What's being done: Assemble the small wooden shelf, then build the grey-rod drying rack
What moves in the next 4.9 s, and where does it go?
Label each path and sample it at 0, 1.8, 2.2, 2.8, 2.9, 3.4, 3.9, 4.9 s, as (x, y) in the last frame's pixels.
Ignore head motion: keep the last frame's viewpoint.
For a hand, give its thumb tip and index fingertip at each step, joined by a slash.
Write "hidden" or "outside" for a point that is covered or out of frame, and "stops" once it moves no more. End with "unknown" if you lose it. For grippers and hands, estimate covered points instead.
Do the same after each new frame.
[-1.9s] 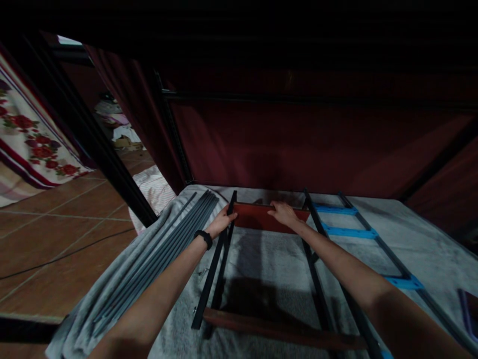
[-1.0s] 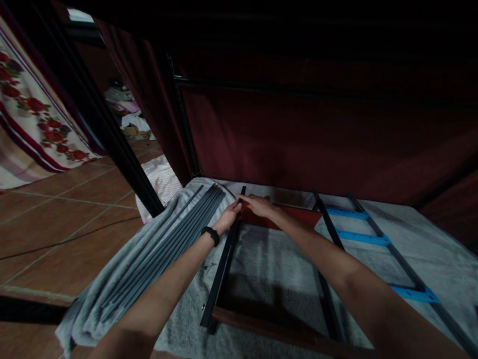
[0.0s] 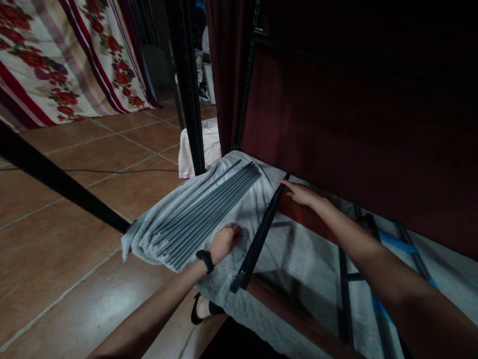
black metal shelf side frame: (262, 231) (264, 244) (263, 243) (262, 237) (262, 237) stops
left hand: (238, 239)/(239, 239) (277, 187)/(274, 186) (278, 186)/(275, 184) (280, 185)/(278, 184) (282, 186)/(280, 184) (283, 187)/(282, 187) (281, 191)/(284, 193) (278, 191)/(280, 190)
right hand: (287, 194)/(278, 183) (289, 197)/(287, 188) (288, 196)/(286, 192) (289, 196)/(283, 189) (289, 197)/(283, 189) (289, 196)/(283, 190) (290, 197)/(287, 189) (289, 197)/(283, 182)

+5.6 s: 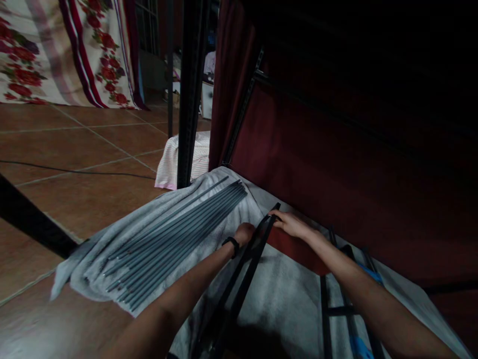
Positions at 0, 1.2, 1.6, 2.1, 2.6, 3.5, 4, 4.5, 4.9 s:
red-brown wooden shelf board: (302, 249) (293, 252) (294, 253) stops
black metal shelf side frame: (246, 269) (242, 283) (244, 282) (243, 280) stops
left hand: (255, 231)/(253, 235) (250, 235)/(249, 237) (248, 238)/(249, 237) (249, 237)/(251, 238) stops

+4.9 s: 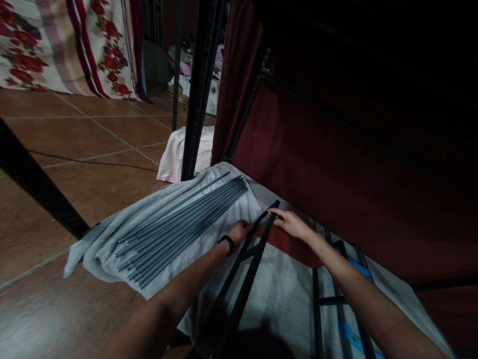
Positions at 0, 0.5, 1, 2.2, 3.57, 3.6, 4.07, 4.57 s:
left hand: (251, 229)/(252, 233) (252, 230)/(251, 232) (252, 229)/(253, 232) (273, 211)/(267, 214) (270, 216)/(267, 215) (270, 216)/(267, 215) (270, 215)/(267, 214) (273, 217)/(276, 209)
right hand: (274, 222)/(266, 213) (273, 222)/(266, 213) (274, 222)/(267, 213) (271, 222)/(266, 211) (267, 222)/(265, 206) (267, 222)/(265, 206) (267, 222)/(266, 206) (269, 222)/(269, 203)

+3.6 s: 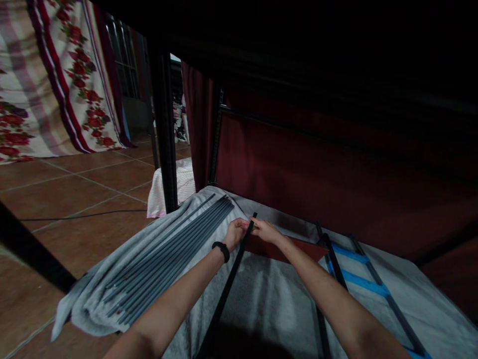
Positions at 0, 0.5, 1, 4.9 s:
black metal shelf side frame: (231, 278) (231, 279) (230, 280) (222, 288)
left hand: (250, 227)/(248, 226) (250, 226)/(248, 226) (255, 227)/(256, 218) (310, 258)/(310, 252)

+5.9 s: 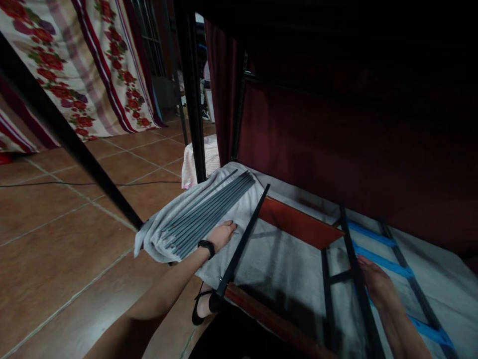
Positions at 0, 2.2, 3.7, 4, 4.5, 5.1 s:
red-brown wooden shelf board: (299, 223) (291, 214) (290, 217) stops
black metal shelf side frame: (346, 278) (327, 277) (331, 282) stops
left hand: (237, 233)/(239, 232) (353, 235)/(354, 229) (342, 232)/(347, 235) (342, 233)/(343, 226) (342, 232)/(350, 225) (341, 232)/(344, 229)

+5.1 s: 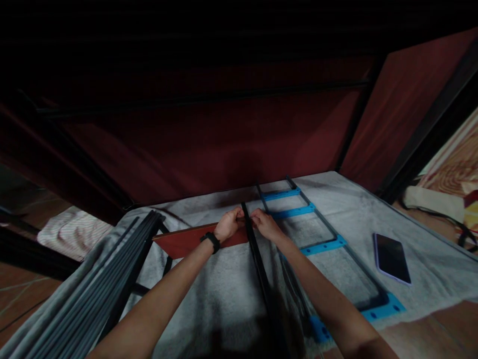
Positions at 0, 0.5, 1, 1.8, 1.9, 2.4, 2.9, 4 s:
black metal shelf side frame: (260, 274) (260, 274) (260, 275) (261, 275) (261, 273) (262, 267) (263, 263) (261, 280)
left hand: (243, 224)/(244, 220) (244, 224)/(249, 214) stops

